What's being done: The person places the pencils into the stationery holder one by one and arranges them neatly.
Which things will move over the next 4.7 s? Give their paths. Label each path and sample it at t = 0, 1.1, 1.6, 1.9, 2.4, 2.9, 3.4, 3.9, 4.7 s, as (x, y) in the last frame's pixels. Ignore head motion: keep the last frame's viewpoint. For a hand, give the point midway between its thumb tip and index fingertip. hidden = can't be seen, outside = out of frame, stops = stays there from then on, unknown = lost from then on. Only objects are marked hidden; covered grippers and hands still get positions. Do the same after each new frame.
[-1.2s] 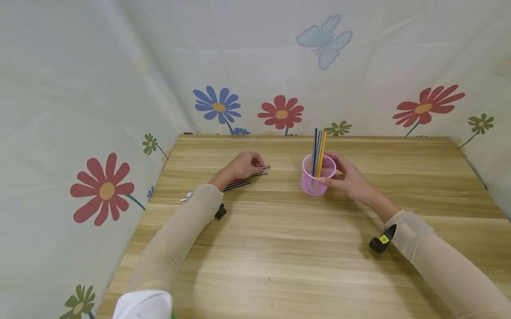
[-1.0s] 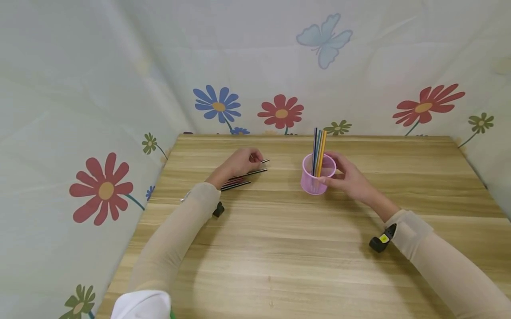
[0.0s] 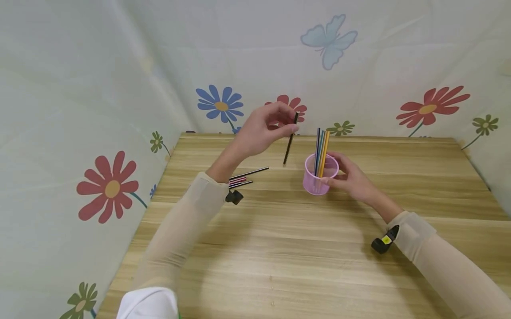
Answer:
black pencil: (291, 138) (312, 149) (312, 156) stops
left hand: (291, 125) (308, 130) (308, 138) (308, 139) (312, 145) (302, 146) (270, 152) (259, 167) (258, 171)

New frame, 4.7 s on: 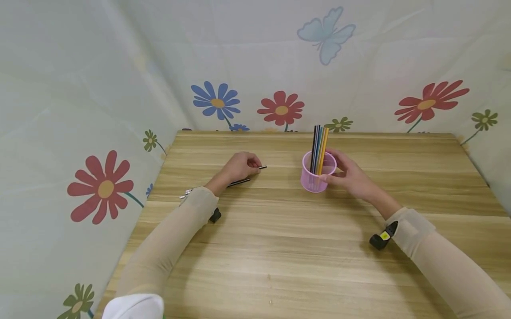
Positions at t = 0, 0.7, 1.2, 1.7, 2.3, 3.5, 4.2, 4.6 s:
black pencil: (240, 174) (239, 172) (241, 162) (248, 148) (280, 146) (306, 138) (314, 154) (317, 155)
left hand: (256, 169) (255, 169) (252, 150) (254, 132) (280, 128) (298, 118) (309, 133) (313, 134)

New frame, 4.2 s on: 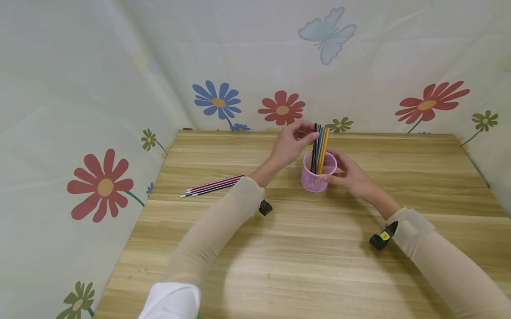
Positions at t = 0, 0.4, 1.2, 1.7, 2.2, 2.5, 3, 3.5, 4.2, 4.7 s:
left hand: (310, 133) (314, 134) (313, 141) (285, 143) (246, 158) (232, 170) (227, 176) (227, 177) (228, 177) (229, 171)

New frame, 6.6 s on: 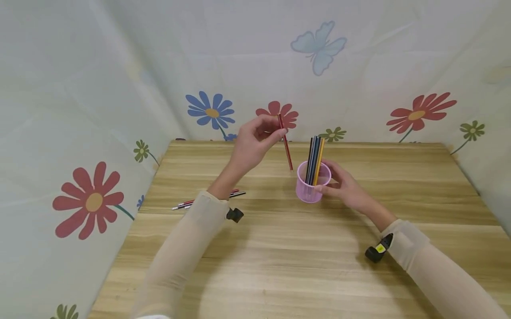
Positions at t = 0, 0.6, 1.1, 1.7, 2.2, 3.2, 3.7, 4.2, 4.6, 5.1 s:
red striped pencil: (286, 143) (303, 145) (305, 154) (305, 155) (307, 158) (308, 164) stops
left hand: (278, 130) (295, 129) (300, 138) (301, 139) (302, 143) (303, 150) (290, 153) (253, 162) (234, 182) (228, 188)

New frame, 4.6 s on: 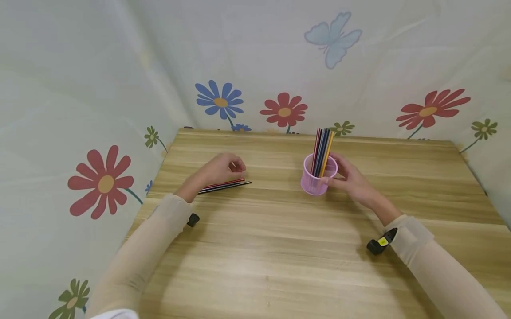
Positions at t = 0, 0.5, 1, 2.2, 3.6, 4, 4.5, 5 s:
red striped pencil: (216, 185) (216, 185) (217, 185) (216, 186) (220, 172) (236, 164) (270, 148) (293, 137)
left hand: (241, 173) (235, 178) (235, 179) (235, 178) (238, 166) (251, 155) (276, 137) (288, 117)

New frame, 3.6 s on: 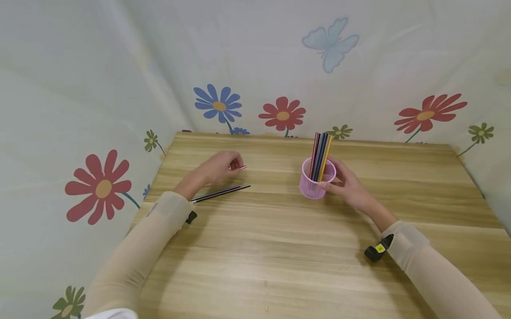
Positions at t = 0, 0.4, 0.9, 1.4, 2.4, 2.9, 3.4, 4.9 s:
red striped pencil: (218, 175) (234, 167) (268, 153) (291, 142) (312, 150) (314, 156) stops
left hand: (237, 169) (250, 158) (274, 141) (286, 122) (307, 128) (310, 134) (310, 138) (245, 168)

